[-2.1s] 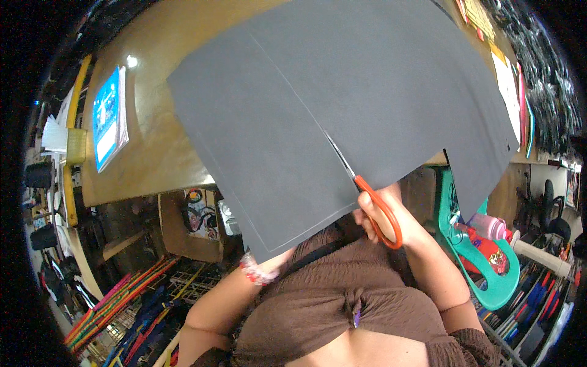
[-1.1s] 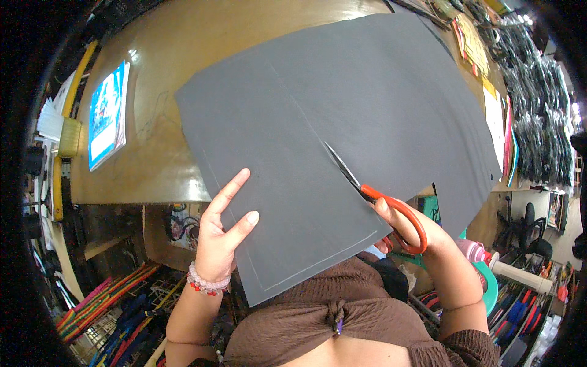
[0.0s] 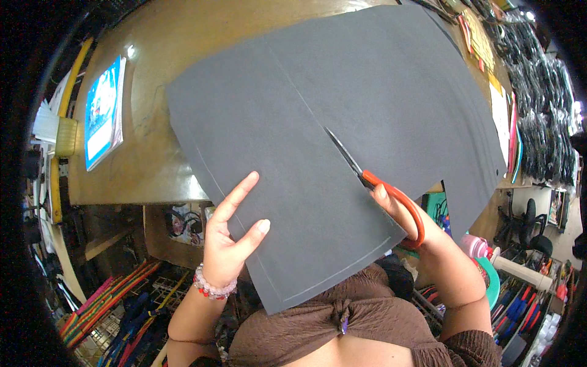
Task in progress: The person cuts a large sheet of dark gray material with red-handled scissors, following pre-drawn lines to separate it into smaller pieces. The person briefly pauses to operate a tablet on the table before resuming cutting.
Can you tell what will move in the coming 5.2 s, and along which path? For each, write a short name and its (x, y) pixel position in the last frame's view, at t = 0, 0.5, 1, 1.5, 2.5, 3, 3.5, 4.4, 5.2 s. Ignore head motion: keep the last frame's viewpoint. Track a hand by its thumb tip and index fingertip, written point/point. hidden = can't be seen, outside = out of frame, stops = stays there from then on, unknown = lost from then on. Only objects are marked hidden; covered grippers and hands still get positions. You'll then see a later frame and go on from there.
red-handled scissors: (372, 183) (368, 173) (361, 155) (355, 142) (341, 118) (331, 101) (325, 98) (306, 70) outside
large dark gray sheet: (344, 128) (343, 126) (343, 123) (349, 117) (364, 101) (385, 96) (393, 101) (443, 103) (443, 103)
dark gray rectangular panel: hidden hidden hidden hidden (292, 194) (290, 194) (290, 192) (287, 190) (265, 165)
right hand: (372, 183)/(376, 219) (369, 172)/(360, 203) (364, 149)/(362, 184) (354, 137)/(356, 175) (338, 107)/(336, 141) (319, 86)/(318, 113) (314, 79)/(309, 101) (291, 54)/(297, 74) (289, 5)/(282, 14)

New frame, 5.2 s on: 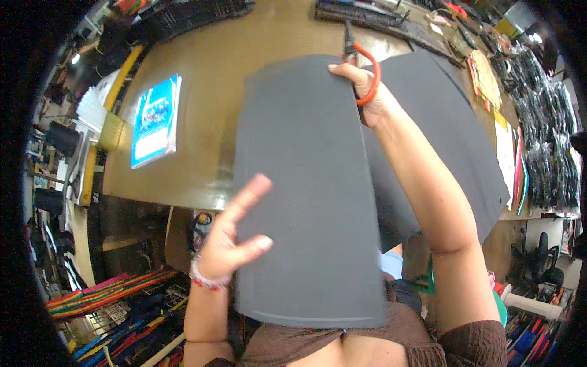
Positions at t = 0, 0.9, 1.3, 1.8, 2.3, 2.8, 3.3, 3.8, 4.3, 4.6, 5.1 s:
red-handled scissors: (357, 62) (405, 223) (414, 230) (412, 219) (414, 213) (435, 209) (443, 199) (438, 191) (440, 183) (414, 206) (371, 236)
dark gray rectangular panel: (307, 188) (378, 98) (388, 94) (383, 96) (388, 104) (399, 128) (375, 154) (372, 160) (365, 151) (340, 100) (305, 128)
left hand: (267, 236)/(259, 182) (389, 141)/(371, 109) (404, 147)/(389, 120) (403, 162)/(389, 131) (405, 177)/(393, 143) (415, 194)/(413, 177) (399, 211)/(398, 187) (403, 212)/(398, 194) (382, 203)/(376, 163) (284, 185)/(307, 119) (334, 159)/(322, 142)
right hand: (330, 66)/(323, 71) (380, 248)/(375, 218) (399, 272)/(396, 243) (394, 249)/(395, 242) (401, 237)/(396, 244) (434, 226)/(406, 236) (447, 210)/(412, 220) (442, 200)/(408, 220) (446, 188)/(416, 212) (409, 219)/(393, 229) (357, 257)/(355, 247)

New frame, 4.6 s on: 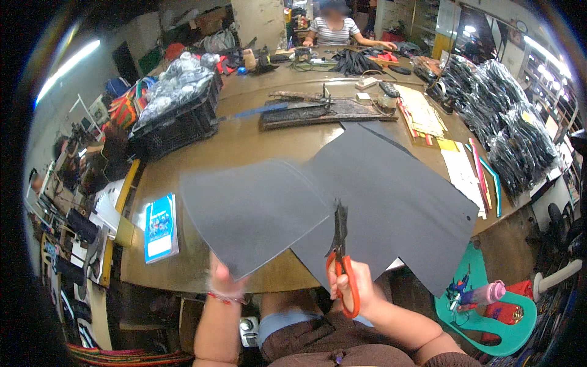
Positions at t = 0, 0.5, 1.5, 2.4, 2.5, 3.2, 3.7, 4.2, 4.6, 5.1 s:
red-handled scissors: (341, 261) (329, 294) (326, 293) (323, 292) (322, 291) (325, 286) (342, 282) (351, 295) stops
dark gray rectangular panel: (254, 211) (256, 228) (246, 247) (244, 248) (244, 248) (255, 256) (270, 257) (282, 252) (263, 235) (259, 233)
left hand: (230, 262)/(242, 225) (279, 245)/(272, 235) (277, 255)/(260, 238) (282, 258)/(266, 241) (282, 258)/(266, 242) (299, 271)/(293, 260) (286, 276)/(289, 266) (268, 266)/(257, 240) (266, 277)/(254, 247) (260, 278)/(243, 246)
right hand: (334, 272)/(334, 283) (319, 311)/(321, 306) (320, 316)/(320, 307) (318, 320)/(329, 308) (315, 321)/(329, 309) (313, 303)/(325, 305) (330, 290)/(340, 302) (345, 301)/(353, 316) (344, 297)/(345, 315) (339, 303)/(348, 314)

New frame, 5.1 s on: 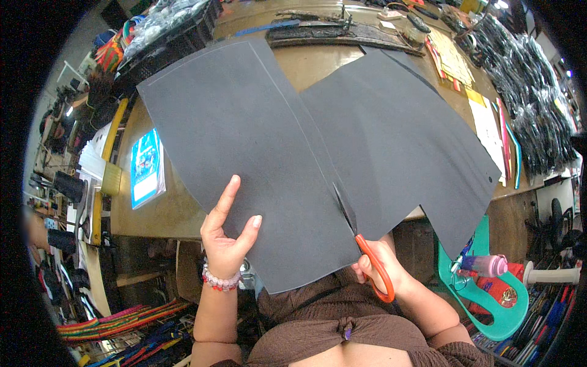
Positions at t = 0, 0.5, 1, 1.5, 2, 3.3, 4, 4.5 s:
red-handled scissors: (361, 243) (359, 243) (358, 240) (361, 234) (364, 239) (372, 220) (381, 207) (385, 186)
dark gray rectangular panel: (257, 161) (255, 160) (254, 159) (257, 157) (264, 165) (267, 161) (276, 161) (282, 161)
left hand: (256, 220)/(235, 179) (256, 224)/(236, 184) (262, 231)/(243, 191) (272, 242)/(253, 201) (267, 240)/(247, 197) (281, 262)/(266, 222) (281, 273)/(271, 229) (285, 269)/(278, 228)
right hand: (352, 256)/(359, 267) (349, 254)/(355, 268) (348, 252)/(353, 266) (348, 251)/(360, 253) (349, 255)/(362, 253) (362, 244)/(365, 239) (376, 241)/(370, 227) (380, 214)/(369, 213)

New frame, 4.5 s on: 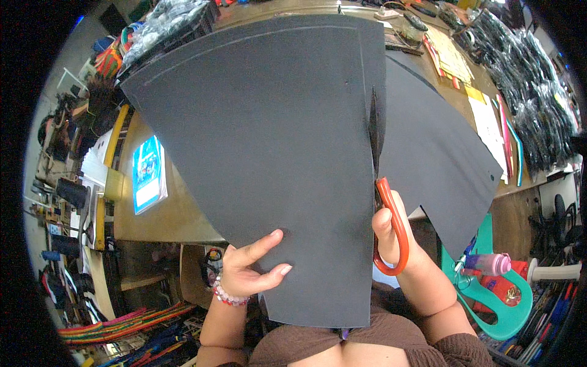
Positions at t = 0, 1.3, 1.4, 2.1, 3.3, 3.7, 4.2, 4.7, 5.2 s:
red-handled scissors: (383, 188) (378, 166) (381, 155) (379, 142) (371, 139) stops
large dark gray sheet: (427, 149) (427, 149) (427, 149) (427, 149) (427, 149) (425, 145) (400, 153) stops
dark gray rectangular panel: (280, 165) (281, 165) (288, 171) (289, 172) (197, 48) (232, 84) (265, 105) (258, 104) (254, 100)
wooden drawer: hidden hidden hidden hidden hidden hidden hidden (486, 221) (496, 228)
left hand: (285, 273)/(277, 232) (285, 271)/(278, 231) (287, 269)/(284, 233) (275, 258)/(269, 215) (144, 11)/(157, 2) (245, 101)/(257, 97) (257, 114)/(260, 107) (249, 112)/(253, 107) (245, 111)/(250, 108)
right hand: (375, 218)/(367, 216) (369, 187)/(364, 200) (367, 171)/(361, 192) (373, 152)/(366, 179) (450, 169)/(466, 155) (455, 190)/(468, 186) (466, 195)/(462, 190) (474, 257)/(466, 247) (517, 234)/(519, 229)

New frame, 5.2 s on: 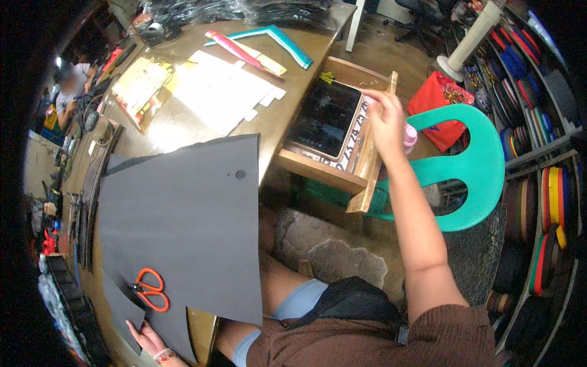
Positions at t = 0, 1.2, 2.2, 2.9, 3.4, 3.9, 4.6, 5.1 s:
right hand: (370, 105)/(367, 97) (336, 111)/(322, 112) (343, 103)/(341, 99) (338, 116)/(324, 117) (336, 116)/(329, 105) (341, 148)/(340, 114) (353, 115)/(355, 110) (357, 98)/(349, 95)

